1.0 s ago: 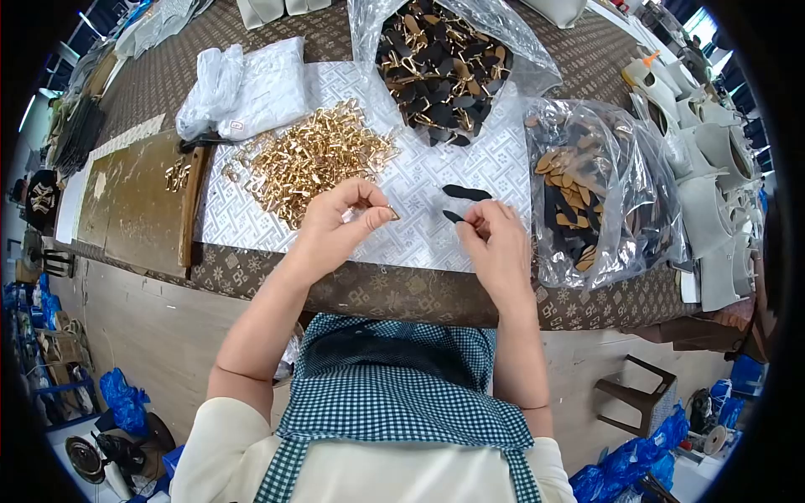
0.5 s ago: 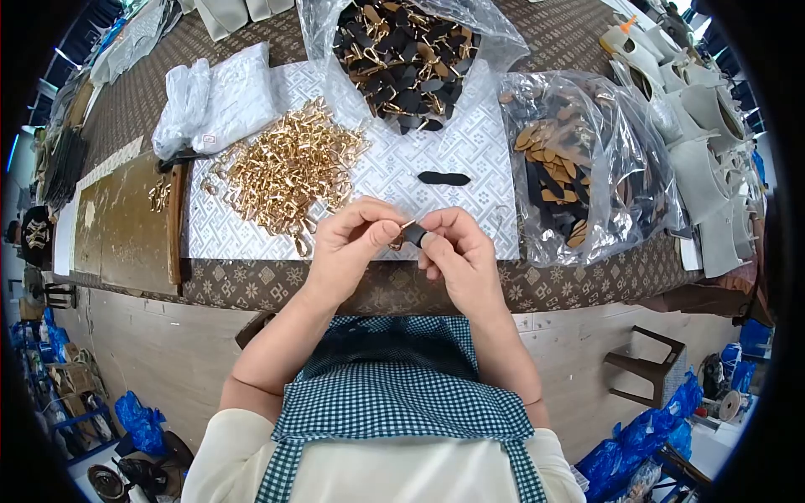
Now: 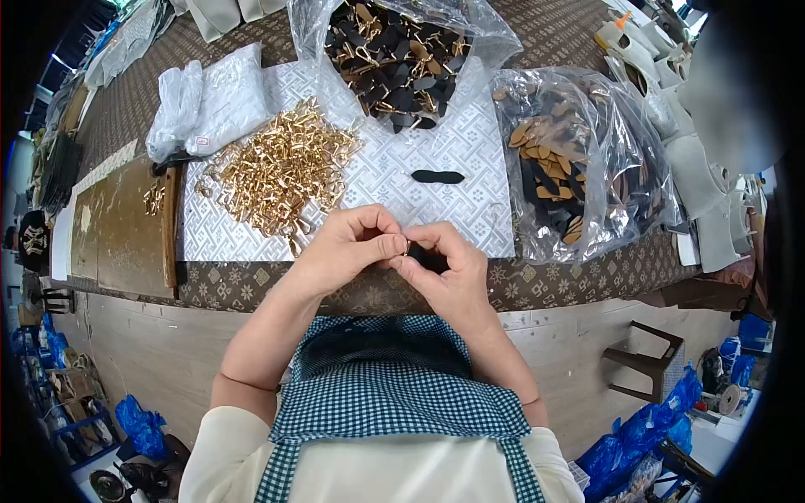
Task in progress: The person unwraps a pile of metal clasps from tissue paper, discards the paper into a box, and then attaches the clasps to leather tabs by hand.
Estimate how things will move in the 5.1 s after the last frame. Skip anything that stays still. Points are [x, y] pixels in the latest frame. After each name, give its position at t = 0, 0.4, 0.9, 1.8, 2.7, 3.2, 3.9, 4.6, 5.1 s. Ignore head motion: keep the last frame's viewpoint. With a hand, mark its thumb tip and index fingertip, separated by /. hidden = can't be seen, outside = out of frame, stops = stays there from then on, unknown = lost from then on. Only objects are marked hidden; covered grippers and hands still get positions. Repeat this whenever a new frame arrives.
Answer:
black leather tab: [438, 176] [438, 176] [438, 176] [404, 236] [424, 254] hidden hidden hidden hidden
gold metal clasp: hidden hidden hidden [383, 230] [410, 249] hidden hidden hidden hidden
gold metal clasp: hidden hidden hidden hidden [340, 203] [340, 203] [340, 203] [378, 190] [400, 215]
bunch of black and tan leather tabs: [550, 170] [550, 170] [550, 170] [550, 170] [550, 170] [549, 159] [492, 184] [473, 206] [473, 206]
black leather tab: hidden hidden hidden hidden hidden hidden hidden [448, 185] [419, 225]
left hand: [402, 241]/[399, 241] [401, 227]/[396, 231] [349, 109]/[345, 81] [373, 228]/[375, 197] [391, 244]/[390, 247] [374, 101]/[355, 66] [328, 228]/[324, 207] [358, 194]/[358, 193] [393, 212]/[400, 206]
right hand: [394, 264]/[410, 235] [415, 244]/[426, 229] [448, 185]/[454, 157] [414, 233]/[408, 227] [408, 256]/[415, 237] [539, 168]/[556, 146] [474, 199]/[470, 169] [462, 195]/[461, 180] [422, 225]/[422, 212]

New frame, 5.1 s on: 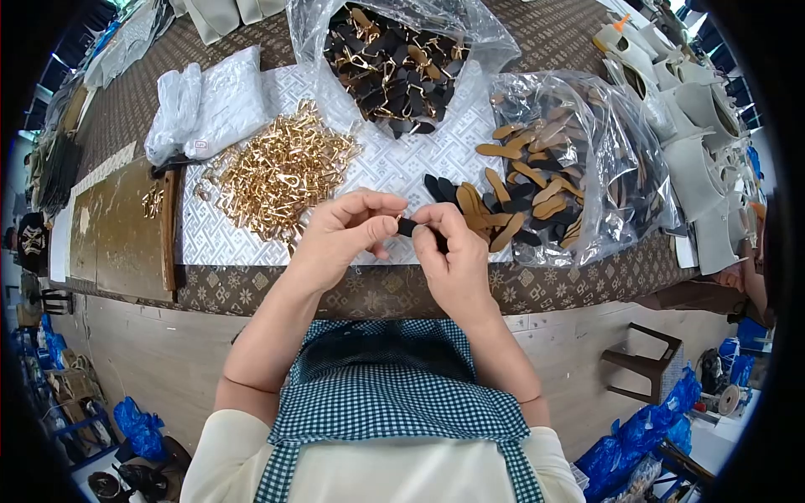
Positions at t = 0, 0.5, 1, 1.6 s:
black leather tab: [418, 230] [419, 253] [423, 248] hidden
left hand: [391, 218]/[398, 212] [398, 235]/[393, 240] [399, 227]/[397, 235] [311, 214]/[313, 206]
right hand: [420, 230]/[420, 218] [390, 261]/[405, 229] [410, 253]/[420, 228] [452, 240]/[457, 225]

